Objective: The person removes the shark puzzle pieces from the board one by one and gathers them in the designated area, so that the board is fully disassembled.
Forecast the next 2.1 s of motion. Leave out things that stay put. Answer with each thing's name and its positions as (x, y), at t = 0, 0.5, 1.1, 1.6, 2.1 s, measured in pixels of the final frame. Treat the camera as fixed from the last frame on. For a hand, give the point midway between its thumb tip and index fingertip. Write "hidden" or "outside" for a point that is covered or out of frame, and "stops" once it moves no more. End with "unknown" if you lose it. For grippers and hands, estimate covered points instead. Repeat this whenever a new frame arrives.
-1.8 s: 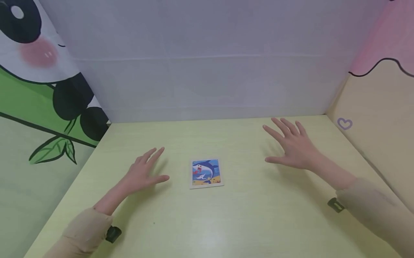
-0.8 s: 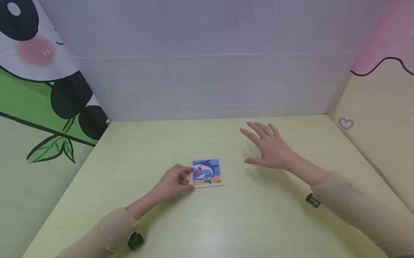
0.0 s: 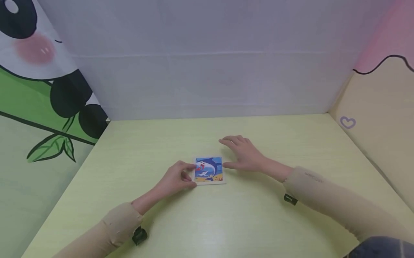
right hand: (215, 153) (209, 158) stops

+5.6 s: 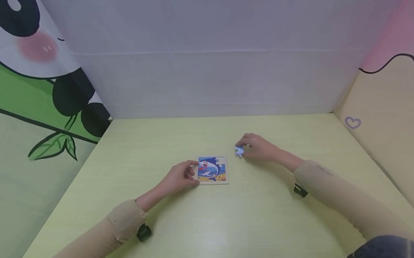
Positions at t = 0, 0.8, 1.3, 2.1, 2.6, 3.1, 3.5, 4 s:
light blue corner puzzle piece: (239, 151) (280, 143) (281, 143) (282, 144) (281, 144) (281, 144) (281, 144) hidden
right hand: (233, 150) (274, 142) (275, 143) (275, 144) (276, 144) (275, 145) (267, 143) (244, 145)

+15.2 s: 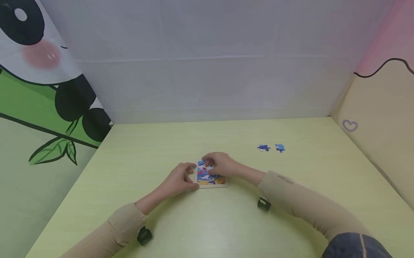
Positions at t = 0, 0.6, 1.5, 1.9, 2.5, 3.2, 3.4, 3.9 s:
blue and white corner puzzle piece: (202, 165) (202, 164) (202, 164) (202, 164) (202, 163) (209, 157) (215, 152) hidden
right hand: (199, 166) (199, 166) (198, 166) (198, 166) (196, 164) (203, 157) (210, 151) unknown

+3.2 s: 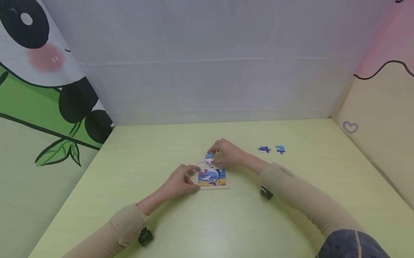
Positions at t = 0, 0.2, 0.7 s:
blue and white corner puzzle piece: (210, 158) (216, 153) hidden
right hand: (204, 158) (211, 153) unknown

